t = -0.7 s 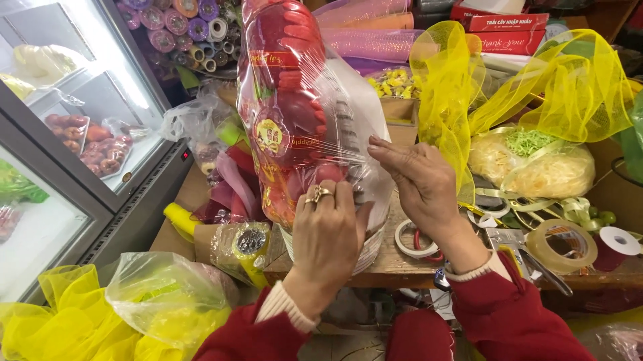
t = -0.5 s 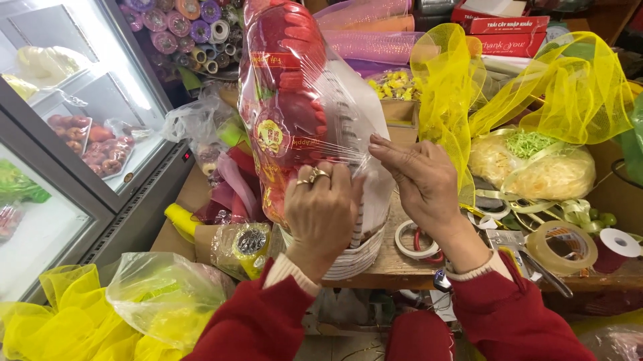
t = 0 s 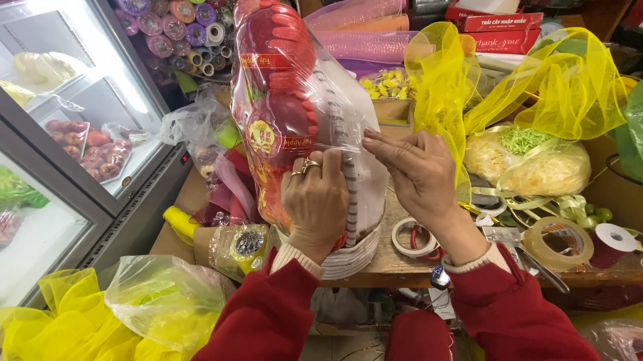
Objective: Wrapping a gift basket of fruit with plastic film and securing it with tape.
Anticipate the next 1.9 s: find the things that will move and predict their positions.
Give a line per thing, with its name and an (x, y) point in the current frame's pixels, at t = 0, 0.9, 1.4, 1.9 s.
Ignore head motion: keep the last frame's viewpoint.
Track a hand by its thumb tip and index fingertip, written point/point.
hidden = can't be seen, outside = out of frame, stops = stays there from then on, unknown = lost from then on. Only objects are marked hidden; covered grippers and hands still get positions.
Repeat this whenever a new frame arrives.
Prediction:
strip of clear tape: (347, 147) (339, 161) hidden hidden
left hand: (332, 162)/(333, 168) (308, 156)/(309, 146) (318, 185)/(285, 190) (310, 188)/(287, 199)
right hand: (381, 152)/(365, 143) (352, 191)/(342, 172) (350, 201)/(343, 171) (352, 199)/(345, 172)

